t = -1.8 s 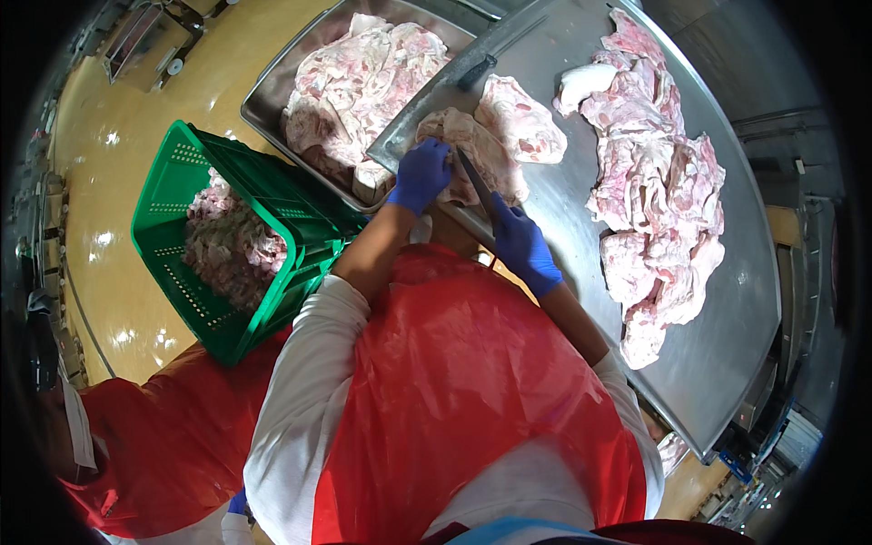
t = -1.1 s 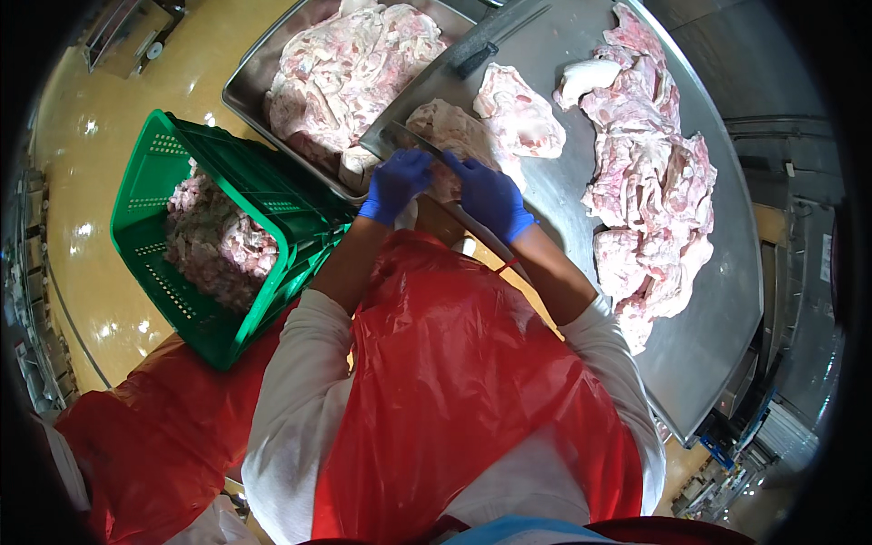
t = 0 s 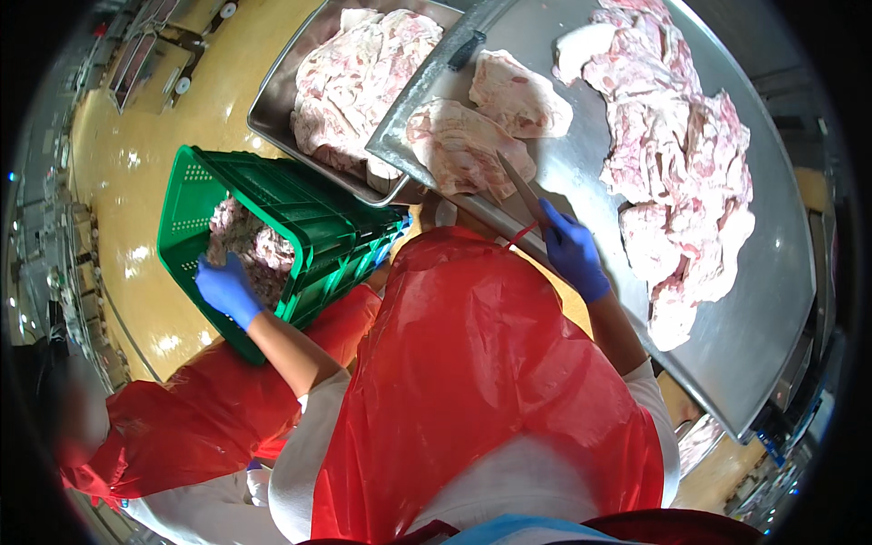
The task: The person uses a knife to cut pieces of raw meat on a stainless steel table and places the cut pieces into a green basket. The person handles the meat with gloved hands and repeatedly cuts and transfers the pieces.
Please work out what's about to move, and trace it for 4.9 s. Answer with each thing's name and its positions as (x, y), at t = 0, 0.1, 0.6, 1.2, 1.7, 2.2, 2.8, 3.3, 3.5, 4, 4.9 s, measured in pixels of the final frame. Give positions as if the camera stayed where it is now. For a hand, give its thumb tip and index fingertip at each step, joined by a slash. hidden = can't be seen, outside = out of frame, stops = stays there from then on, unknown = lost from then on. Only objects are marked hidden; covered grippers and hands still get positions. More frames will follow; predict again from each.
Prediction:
knife: (526, 195) (518, 195) (517, 209) (448, 137) (468, 157) (496, 180) (545, 178) (540, 198) (540, 203) (537, 197) (530, 186)
long fatty meat slab: (467, 150) (467, 150) (479, 151) (463, 152) (461, 150) (477, 161) (467, 153) (473, 157) (474, 158) (492, 167) (561, 176)
left hand: (224, 240)/(208, 241) (279, 204)/(260, 197) (458, 146)/(450, 135) (443, 150)/(440, 140) (439, 160)/(440, 153) (476, 140)/(478, 133) (301, 183)/(287, 175) (438, 134)/(442, 126) (443, 148)/(433, 149) (455, 151)/(456, 138) (516, 200)/(516, 185)
right hand: (550, 230)/(542, 200) (541, 228)/(536, 200) (536, 246)/(535, 214) (482, 156)/(459, 138) (494, 169)/(474, 153) (512, 186)/(488, 172) (559, 210)/(558, 180) (548, 232)/(551, 202) (549, 237)/(552, 207) (549, 233)/(553, 199) (546, 232)/(544, 196)

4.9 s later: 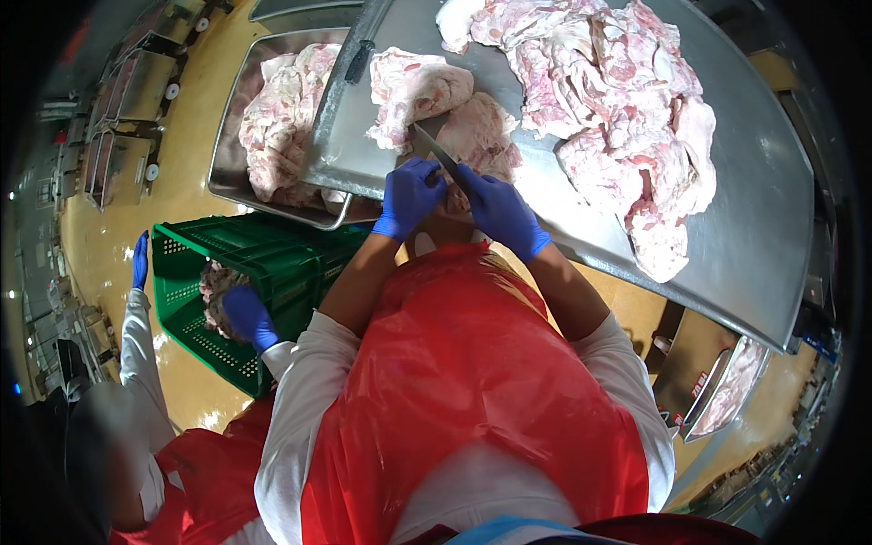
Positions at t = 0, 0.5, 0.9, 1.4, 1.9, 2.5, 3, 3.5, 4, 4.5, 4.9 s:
knife: (447, 162) (447, 166) (487, 238) (458, 205) (378, 216) (514, 172) (524, 183) (516, 181) (476, 174) (429, 144) (396, 176)
long fatty meat slab: (477, 142) (476, 149) (467, 156) (458, 155) (462, 153) (463, 151) (439, 137) (260, 112) (275, 121) hidden hidden
triangular fatty meat slab: (414, 90) (414, 90) (414, 90) (414, 90) (414, 90) (414, 90) (414, 90) (414, 90) (416, 96) (429, 106) (406, 135)
left hand: (441, 180)/(438, 167) (437, 167)/(435, 160) (443, 153)/(444, 147) (423, 138)/(424, 130) (309, 151)/(308, 144) (432, 174)/(409, 161) (445, 145)/(429, 118) (334, 102)/(318, 94) (412, 134)/(414, 130) (418, 127)/(415, 116) (444, 111)/(443, 90)
right hand: (480, 201)/(465, 167) (468, 193)/(456, 163) (506, 271)/(501, 237) (479, 221)/(463, 192) (411, 227)/(387, 211) (535, 199)/(527, 172) (532, 218)/(536, 194) (519, 216)/(529, 188) (496, 202)/(491, 169) (446, 158)/(431, 130) (422, 190)/(404, 166)

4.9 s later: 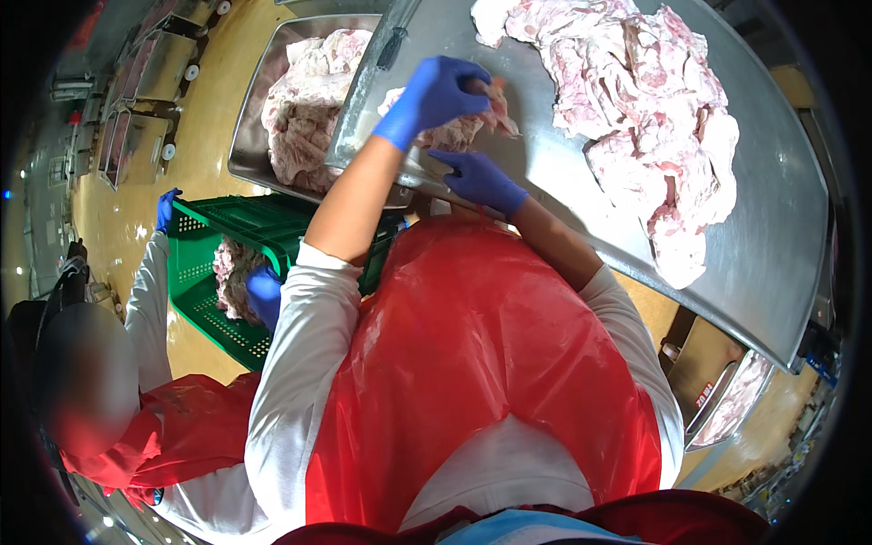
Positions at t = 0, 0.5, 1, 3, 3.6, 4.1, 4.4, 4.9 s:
knife: (428, 162) (528, 179) (500, 164) (528, 177) (525, 165) (540, 171) (557, 180) (632, 257)
triangular fatty meat slab: (441, 123) (443, 113) (449, 97) (442, 120) (461, 118) (283, 78) (309, 84) hidden
meat piece with smooth white skin: (490, 18) (490, 18) (490, 18) (490, 18) (490, 18) (490, 18) (490, 18) outside
left hand: (485, 101)/(484, 80) (239, 207)/(223, 207) (468, 130)/(463, 124) (213, 239)/(210, 245) (445, 133)/(439, 130) (248, 117)/(250, 110) (392, 96)/(391, 93) (524, 21)/outside
right hand: (454, 179)/(436, 153) (542, 202)/(536, 170) (520, 205)/(515, 169) (542, 199)/(531, 169) (542, 200)/(539, 171) (550, 210)/(553, 180) (564, 219)/(571, 194) (619, 294)/(638, 275)

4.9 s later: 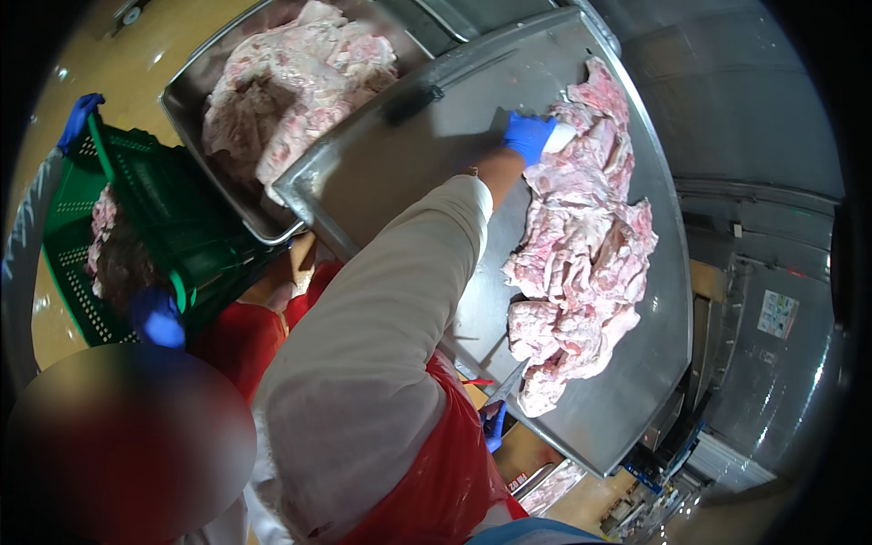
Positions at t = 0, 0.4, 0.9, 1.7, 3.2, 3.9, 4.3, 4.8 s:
knife: (505, 387) (518, 334) (492, 289) (437, 249) (392, 260) (382, 277) (396, 315) (328, 268)
meat piece with smooth white skin: (556, 136) (487, 173) (423, 203) (398, 187) (377, 194) (374, 203) (365, 223) (383, 230)
squarish pink meat piece: (572, 174) (551, 171) (464, 139) stops
pale meat trimming strip: hidden hidden hidden hidden hidden (342, 259) (323, 270) (347, 239)
left hand: (536, 151)/(548, 124) (479, 184)/(478, 161) (412, 234)/(422, 180) (403, 242)/(412, 216) (365, 233)/(357, 219) (341, 269)/(345, 252) (322, 266)/(321, 250) (341, 232)/(336, 205)
right hand: (484, 412)/(505, 402) (503, 365)/(519, 348) (480, 327)/(497, 304) (443, 300)/(452, 267) (403, 294)/(401, 266) (400, 314)/(395, 280) (425, 335)/(406, 311) (357, 285)/(338, 258)

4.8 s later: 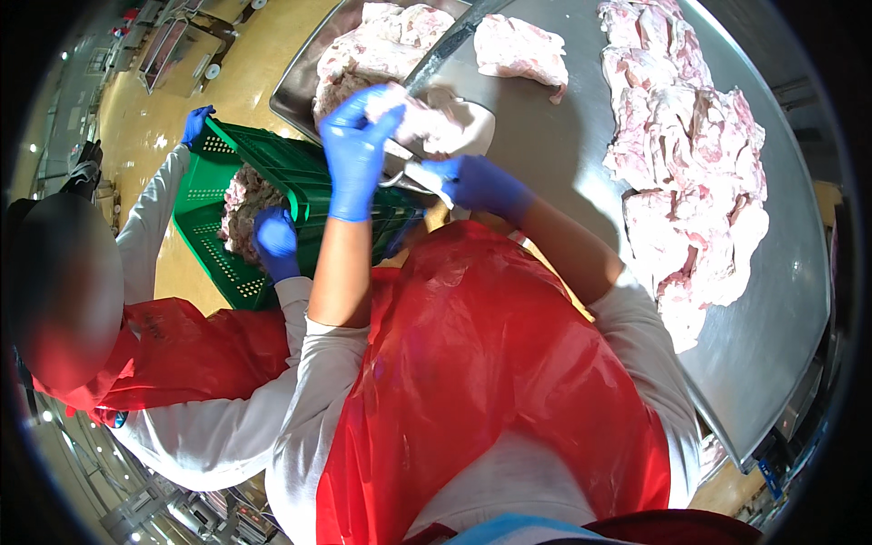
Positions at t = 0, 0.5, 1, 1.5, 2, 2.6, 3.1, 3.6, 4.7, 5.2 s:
knife: (425, 177) (541, 188) (562, 207) (518, 194) (512, 192) (482, 180) (557, 198) (593, 208) (557, 178) (535, 192)
meat piece with smooth white skin: (459, 127) (456, 137) (473, 130) (473, 126) (473, 125) (468, 129) (468, 129) (511, 143) (511, 119) (514, 123)
left hand: (400, 109)/(392, 93) (371, 141)/(359, 117) (452, 146)/(457, 136) (484, 171)/(472, 175) (481, 172)/(472, 174) (405, 160)/(404, 155) (317, 148)/(309, 136) (507, 130)/(523, 122) (483, 138)/(479, 126) (493, 129)/(484, 125)
right hand: (454, 187)/(435, 169) (561, 217)/(556, 186) (573, 235)/(572, 203) (551, 229)/(535, 198) (548, 229)/(530, 200) (513, 212)/(500, 180) (566, 222)/(566, 197) (589, 246)/(602, 220) (565, 215)/(570, 187) (549, 226)/(549, 198)

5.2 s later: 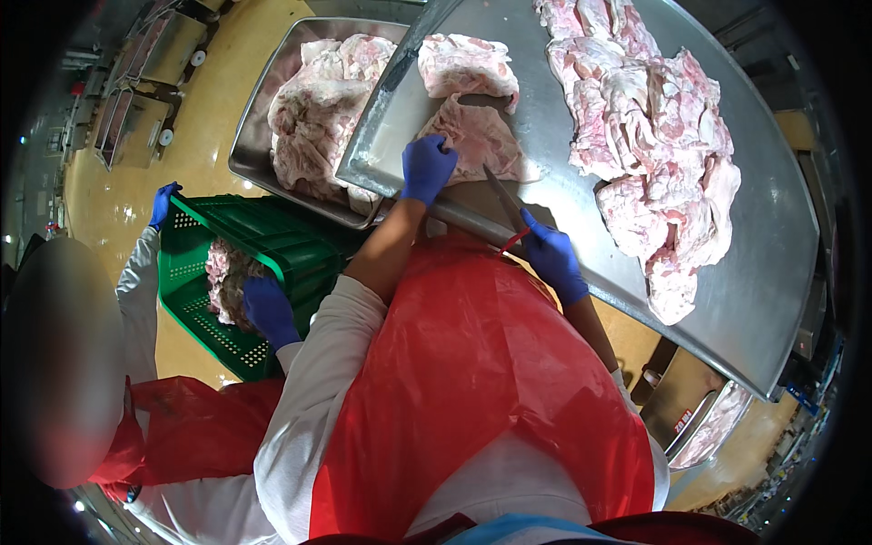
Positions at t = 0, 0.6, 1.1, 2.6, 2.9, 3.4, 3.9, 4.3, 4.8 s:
knife: (508, 206) (502, 191) (444, 134) (528, 177) (532, 168) (538, 184) (550, 202) (529, 191) (449, 190)
meat piece with smooth white skin: (474, 142) (470, 159) (468, 158) (434, 151) (303, 86) (336, 114) hidden hidden hidden
squarish pink meat piece: (467, 67) (467, 67) (467, 67) (467, 67) (467, 67) (467, 67) (472, 89) (444, 129) (438, 131)
left hand: (454, 151)/(445, 149) (450, 142)/(442, 135) (434, 144)/(431, 147) (431, 126)/(421, 117) (294, 101)/(292, 95) (421, 92)/(417, 85) (453, 122)/(464, 113) (427, 172)/(408, 154) (401, 180)/(401, 184)
right hand: (528, 236)/(523, 209) (523, 222)/(518, 195) (479, 158)/(460, 135) (548, 221)/(549, 192) (541, 209)/(544, 183) (547, 228)/(556, 196) (553, 246)/(565, 216) (539, 230)/(541, 201) (481, 210)/(460, 188)

